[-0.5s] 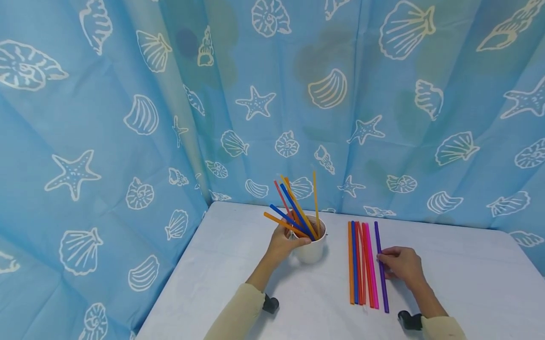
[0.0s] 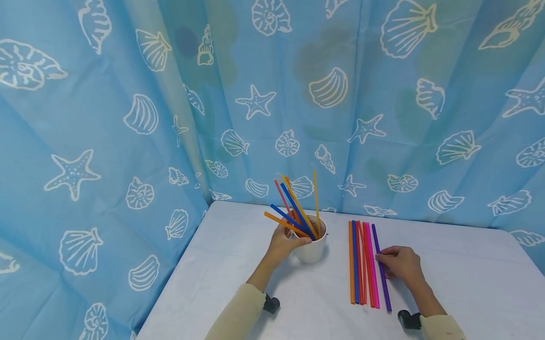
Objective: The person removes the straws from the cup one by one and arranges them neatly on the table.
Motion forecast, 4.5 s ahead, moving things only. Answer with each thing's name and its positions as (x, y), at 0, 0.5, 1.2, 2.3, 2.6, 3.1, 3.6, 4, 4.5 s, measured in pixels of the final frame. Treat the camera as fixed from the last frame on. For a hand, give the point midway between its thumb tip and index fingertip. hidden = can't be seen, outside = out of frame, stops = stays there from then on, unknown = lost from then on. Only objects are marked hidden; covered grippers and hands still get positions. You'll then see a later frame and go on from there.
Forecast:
right hand: (380, 253) (381, 253) (381, 246) (328, 220) (316, 220) (301, 222) (298, 220) stops

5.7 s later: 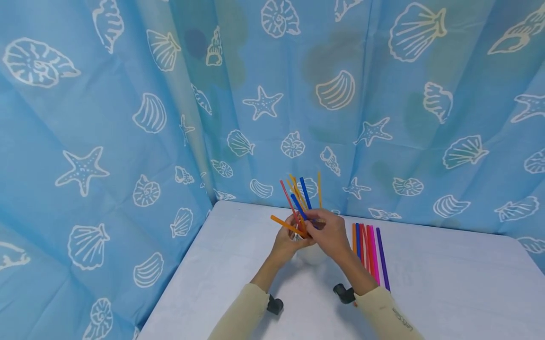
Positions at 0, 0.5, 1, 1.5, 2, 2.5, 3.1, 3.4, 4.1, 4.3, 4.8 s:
blue straw: (305, 219) (316, 207) (339, 193) (369, 195) (392, 212) (398, 229) (400, 249) (399, 254) (396, 266) stops
right hand: (307, 216) (319, 204) (340, 193) (368, 194) (392, 204) (398, 216) (399, 231) (398, 236) (395, 249) stops

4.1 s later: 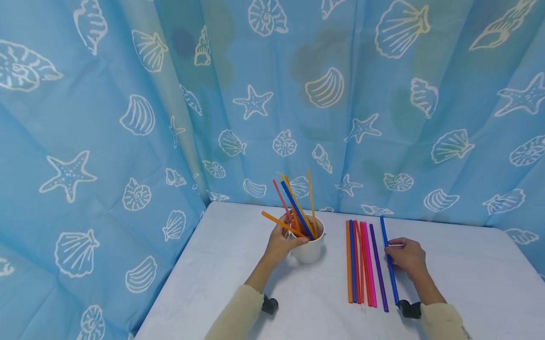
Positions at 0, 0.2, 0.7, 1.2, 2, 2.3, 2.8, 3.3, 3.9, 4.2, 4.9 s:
right hand: (388, 244) (388, 244) (385, 246) (384, 247) (387, 232) (376, 221) (343, 218) (315, 218) (299, 224) (297, 225) (294, 227)

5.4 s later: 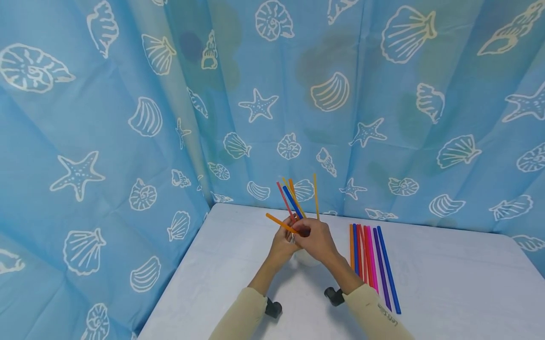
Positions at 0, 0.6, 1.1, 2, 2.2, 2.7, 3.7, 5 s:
orange straw: (292, 230) (293, 229) (298, 224) (314, 206) (321, 198) (348, 185) (395, 220) (398, 266)
right hand: (297, 230) (297, 229) (301, 222) (316, 206) (323, 198) (348, 185) (396, 210) (396, 251)

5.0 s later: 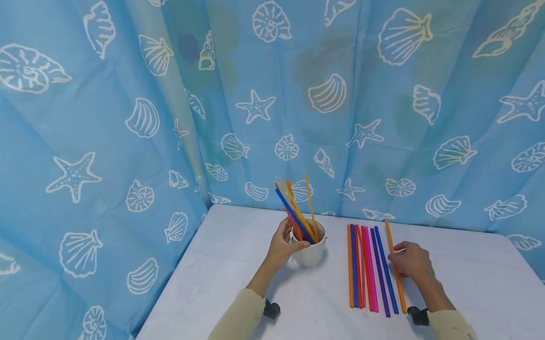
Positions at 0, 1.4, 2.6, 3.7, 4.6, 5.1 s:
right hand: (394, 252) (389, 255) (351, 219) (325, 211) (316, 211) (314, 213)

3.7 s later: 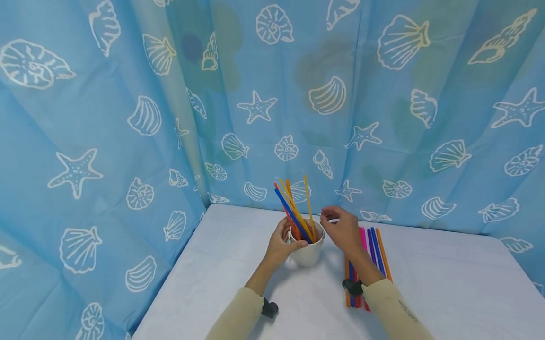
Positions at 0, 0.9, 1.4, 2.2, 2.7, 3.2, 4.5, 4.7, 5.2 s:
thin yellow straw: (310, 210) (310, 209) (308, 209) (315, 202) (327, 194) (344, 185) (392, 237) (394, 248) (397, 263)
right hand: (323, 212) (314, 211) (312, 214) (318, 205) (328, 195) (344, 185) (392, 230) (394, 237) (396, 252)

